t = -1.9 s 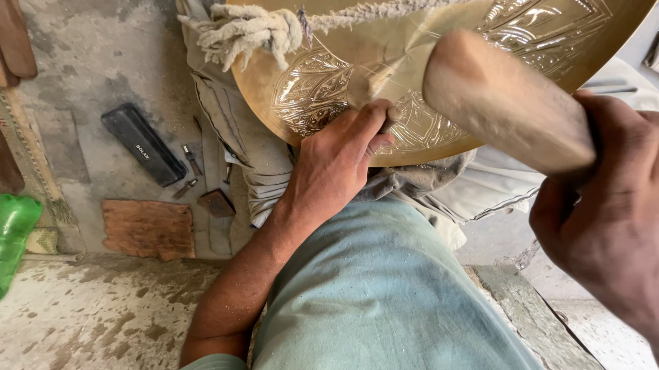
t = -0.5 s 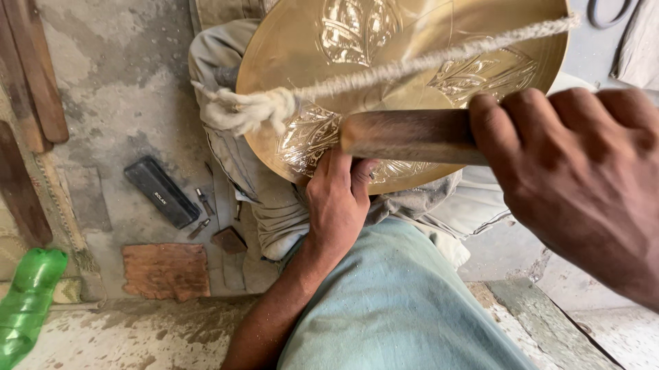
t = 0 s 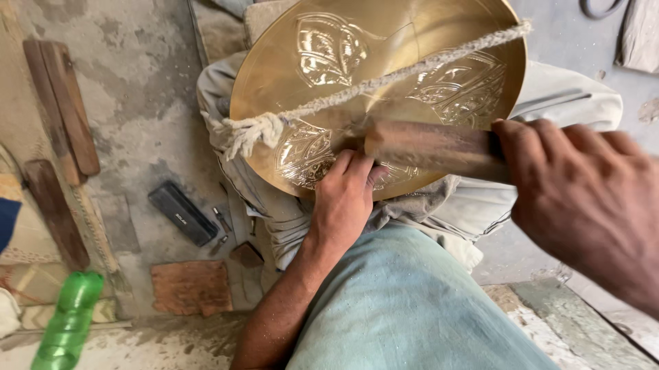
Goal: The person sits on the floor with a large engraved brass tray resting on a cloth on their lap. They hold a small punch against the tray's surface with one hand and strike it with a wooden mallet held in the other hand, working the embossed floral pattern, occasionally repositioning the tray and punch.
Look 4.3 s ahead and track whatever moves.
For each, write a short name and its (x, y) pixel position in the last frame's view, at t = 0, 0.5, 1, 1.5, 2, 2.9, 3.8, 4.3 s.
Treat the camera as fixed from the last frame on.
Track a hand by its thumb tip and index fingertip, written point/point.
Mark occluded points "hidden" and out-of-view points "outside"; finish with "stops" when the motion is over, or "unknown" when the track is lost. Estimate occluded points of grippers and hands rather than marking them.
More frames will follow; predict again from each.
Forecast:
wooden mallet: (458, 152) (502, 191) (502, 182) (474, 156) (452, 128) (436, 141) (441, 135) (480, 128)
small metal punch: hidden hidden hidden (339, 171) (350, 165) hidden hidden (367, 161)
left hand: (385, 171)/(376, 149) (392, 184)/(410, 164) (397, 181)/(407, 164) (360, 174)/(348, 171) (373, 174)/(355, 165) (380, 171)/(366, 159) (383, 172)/(370, 155) (389, 171)/(375, 167)
right hand: (526, 162)/(523, 130) (521, 212)/(522, 172) (531, 210)/(534, 172) (522, 170)/(532, 121) (534, 136)/(499, 80) (498, 140)/(477, 99) (515, 141)/(496, 108) (547, 136)/(521, 91)

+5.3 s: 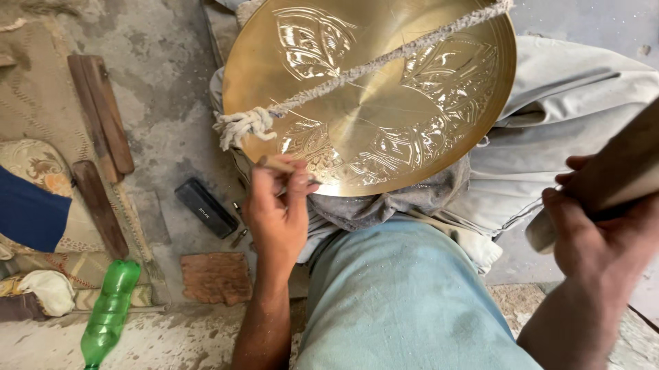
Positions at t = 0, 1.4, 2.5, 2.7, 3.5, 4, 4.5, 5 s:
wooden mallet: (608, 180) (489, 172) (394, 139) (386, 137) (515, 151) (477, 186) (470, 187) (482, 182)
small metal punch: (286, 168) (392, 145) hidden hidden (386, 159) (389, 162) stops
left hand: (302, 173)/(295, 166) (377, 168)/(392, 150) (360, 174)/(343, 160) (364, 173)/(347, 170) (382, 178)/(380, 149) (378, 178)/(385, 155) (379, 181)/(385, 161) (372, 179)/(386, 161)
right hand: (556, 190)/(603, 168) (525, 196)/(527, 161) (472, 149)/(442, 92) (474, 143)/(435, 78) (574, 199)/(565, 143) (523, 210)/(524, 171) (519, 219)/(520, 177) (498, 225)/(514, 176)

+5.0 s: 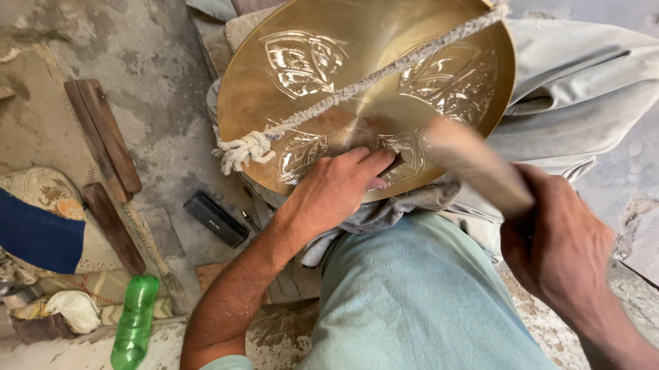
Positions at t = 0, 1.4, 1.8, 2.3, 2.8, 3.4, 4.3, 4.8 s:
wooden mallet: (489, 173) (585, 159) (576, 146) (518, 83) (434, 111) (564, 147) (476, 113) (465, 137)
small metal punch: (394, 161) (263, 175) (319, 148) (341, 138) (376, 142) (417, 147) hidden hidden
left hand: (376, 179)/(388, 160) (284, 173)/(270, 167) (339, 152)/(323, 139) (366, 142)/(346, 137) (370, 144)/(351, 130) (388, 145)/(413, 134) (379, 138)/(378, 120) (370, 151)/(356, 130)
right hand: (509, 216)/(522, 165) (544, 149)/(576, 142) (536, 146)/(569, 130) (542, 115)/(568, 74) (527, 122)/(502, 87) (522, 181)/(545, 162) (542, 144)/(537, 113) (539, 147)/(529, 113)

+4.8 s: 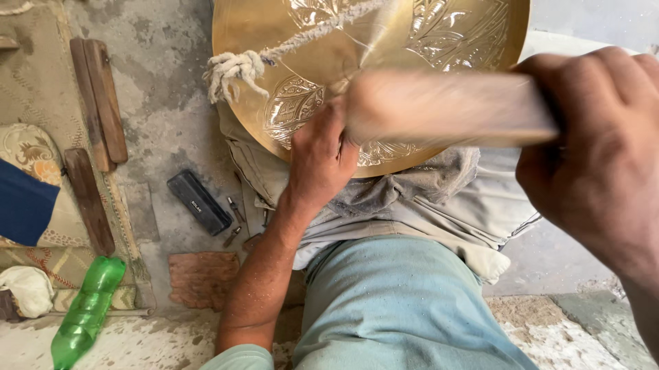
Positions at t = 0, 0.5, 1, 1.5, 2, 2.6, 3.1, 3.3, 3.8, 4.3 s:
wooden mallet: (468, 107) (486, 105) (582, 84) (503, 122) (508, 122) (615, 107) (596, 111) (521, 122) (499, 123) (569, 71)
small metal punch: hidden hidden (384, 117) hidden hidden (386, 116) (388, 117) (385, 115) (383, 119) (366, 103)
left hand: (369, 119)/(357, 95) (386, 134)/(386, 106) (381, 131)/(387, 106) (386, 131)/(388, 103) (384, 131)/(387, 102) (384, 130)/(391, 105) (384, 129)/(392, 104) (379, 129)/(391, 104) (378, 125)/(388, 105) (377, 118)/(366, 91)
right hand: (545, 123)/(538, 75) (552, 130)/(559, 82) (529, 139)/(542, 100) (535, 132)/(541, 98) (543, 141)/(556, 96) (528, 151)/(560, 106) (527, 149)/(561, 103) (531, 133)/(548, 100) (550, 152)/(549, 110) (540, 141)/(558, 103)

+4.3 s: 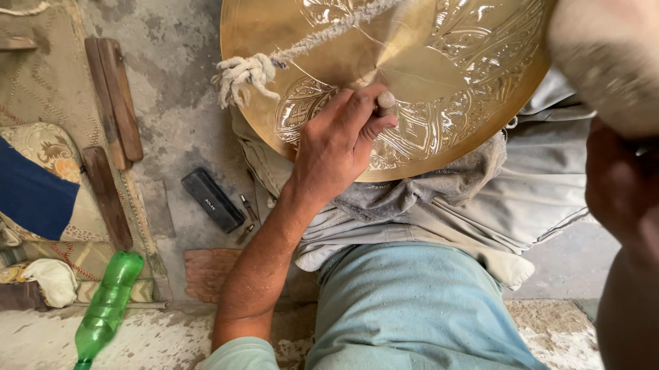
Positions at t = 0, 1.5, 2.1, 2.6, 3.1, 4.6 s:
wooden mallet: (613, 67) (470, 73) (504, 60) (480, 86) (560, 56) (653, 154)
small metal punch: (384, 103) hidden (374, 116) (383, 118) (392, 121) (463, 142)
left hand: (395, 119)/(385, 90) (381, 121)/(371, 107) (390, 122)/(375, 109) (390, 122)/(380, 105) (416, 131)/(396, 125) (435, 154)/(456, 130)
right hand: (575, 143)/(598, 102) (588, 93)/(535, 31) (592, 95)/(542, 34) (591, 93)/(544, 34) (631, 108)/(587, 49) (622, 168)/(618, 118)

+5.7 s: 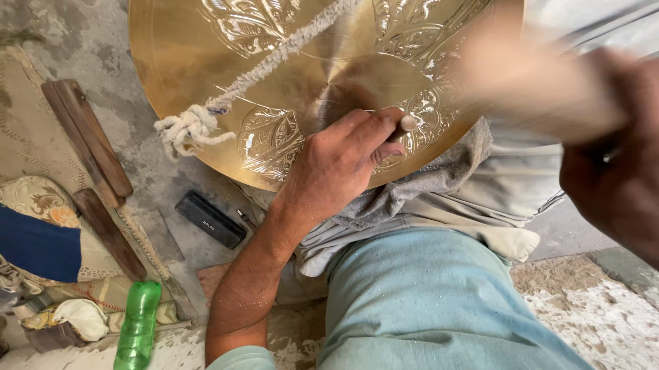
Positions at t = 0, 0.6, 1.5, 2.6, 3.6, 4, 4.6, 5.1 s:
wooden mallet: (546, 87) (554, 81) (597, 84) (548, 110) (584, 93) (632, 83) (637, 127) (532, 106)
small metal punch: (404, 125) (400, 130) (400, 136) (404, 138) (413, 128) (421, 125) stops
left hand: (405, 150)/(401, 116) (399, 149)/(402, 115) (399, 155)/(399, 124) (402, 152)/(398, 128) (405, 150)/(407, 119) (405, 143)/(411, 113) (408, 146)/(414, 114) (412, 142)/(416, 114)
right hand: (594, 125)/(563, 82) (580, 104)/(560, 70) (590, 131)/(581, 72) (588, 135)/(581, 90) (603, 137)/(590, 84) (605, 122)/(595, 71) (601, 125)/(587, 71) (595, 133)/(584, 76)

